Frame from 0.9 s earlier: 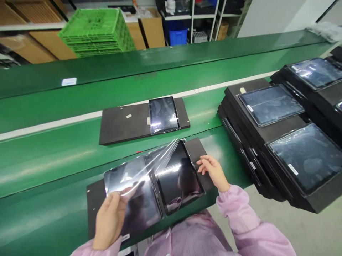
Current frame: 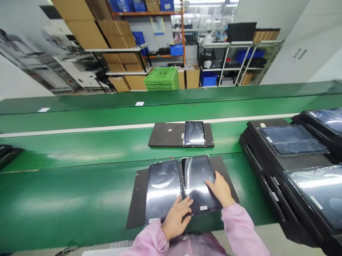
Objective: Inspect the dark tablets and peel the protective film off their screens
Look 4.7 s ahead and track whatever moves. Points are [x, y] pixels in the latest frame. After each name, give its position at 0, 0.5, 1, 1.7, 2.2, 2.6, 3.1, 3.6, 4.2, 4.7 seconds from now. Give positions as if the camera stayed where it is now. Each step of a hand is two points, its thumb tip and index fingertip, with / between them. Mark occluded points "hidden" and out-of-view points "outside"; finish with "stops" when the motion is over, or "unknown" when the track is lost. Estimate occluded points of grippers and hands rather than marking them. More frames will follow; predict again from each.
dark tablet with grey back: [163, 191] [163, 191] [166, 219] [159, 206] [159, 200] [165, 198] [172, 193] [163, 187] stops
dark tablet: [201, 183] [182, 187] [168, 186] [166, 197] [165, 195] [168, 191] [179, 191] [171, 188] stops
clear protective film: [201, 183] [180, 188] [165, 189] hidden hidden hidden hidden hidden hidden hidden
left hand: [187, 217]/[192, 215] [161, 198]/[162, 193] [152, 194]/[148, 186] [149, 220]/[151, 201] [146, 218]/[150, 198] [144, 214]/[151, 193] [166, 159]/[164, 154] [162, 160]/[162, 154] stops
right hand: [210, 179]/[215, 172] [190, 176]/[190, 175] unknown

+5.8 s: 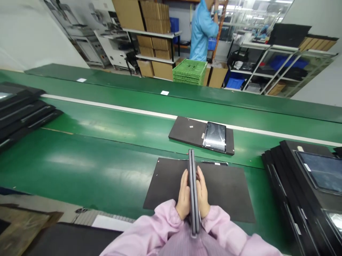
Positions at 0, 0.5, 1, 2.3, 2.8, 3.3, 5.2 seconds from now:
dark tablet with grey back: [192, 192] [206, 181] [210, 175] [212, 164] hidden hidden [200, 190]
dark tablet: [196, 192] [201, 182] [205, 179] [204, 174] [199, 171] [195, 168] hidden
left hand: [187, 185]/[187, 172] [192, 148]/[198, 148] [192, 147]/[199, 149] [189, 147]/[191, 148] unknown
right hand: [199, 181]/[197, 170] [198, 147]/[194, 143] [196, 145]/[192, 144] [217, 161]/[207, 164] unknown

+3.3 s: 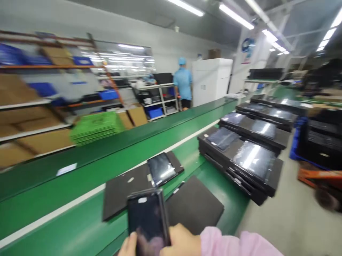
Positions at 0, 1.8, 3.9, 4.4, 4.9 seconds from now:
dark tablet with grey back: hidden [143, 252] hidden [140, 228] [146, 239]
dark tablet: [149, 222] hidden [181, 214] stops
right hand: outside [167, 221]/[166, 206] [174, 219]/[173, 222] [147, 246]/[157, 254] [160, 254]/[159, 244]

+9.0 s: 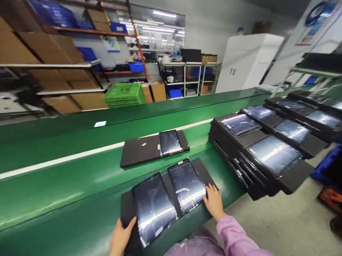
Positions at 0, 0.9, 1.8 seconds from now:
clear protective film: [154, 208] [154, 208] [137, 199]
left hand: [131, 216]/[124, 216] [158, 232]/[159, 228] [113, 220]/[115, 222]

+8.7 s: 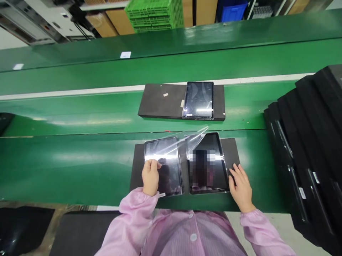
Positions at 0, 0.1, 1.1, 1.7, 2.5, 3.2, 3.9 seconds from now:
clear protective film: [177, 148] [176, 149] [170, 190] [190, 182] stops
left hand: [155, 161]/[158, 165] [154, 160]/[156, 164] [168, 195]/[148, 180] [177, 168]/[173, 170] [178, 171]/[174, 172] stops
right hand: [231, 176]/[228, 170] [231, 176]/[228, 170] [201, 194]/[196, 199] [220, 180]/[217, 175] [224, 160]/[223, 164] stops

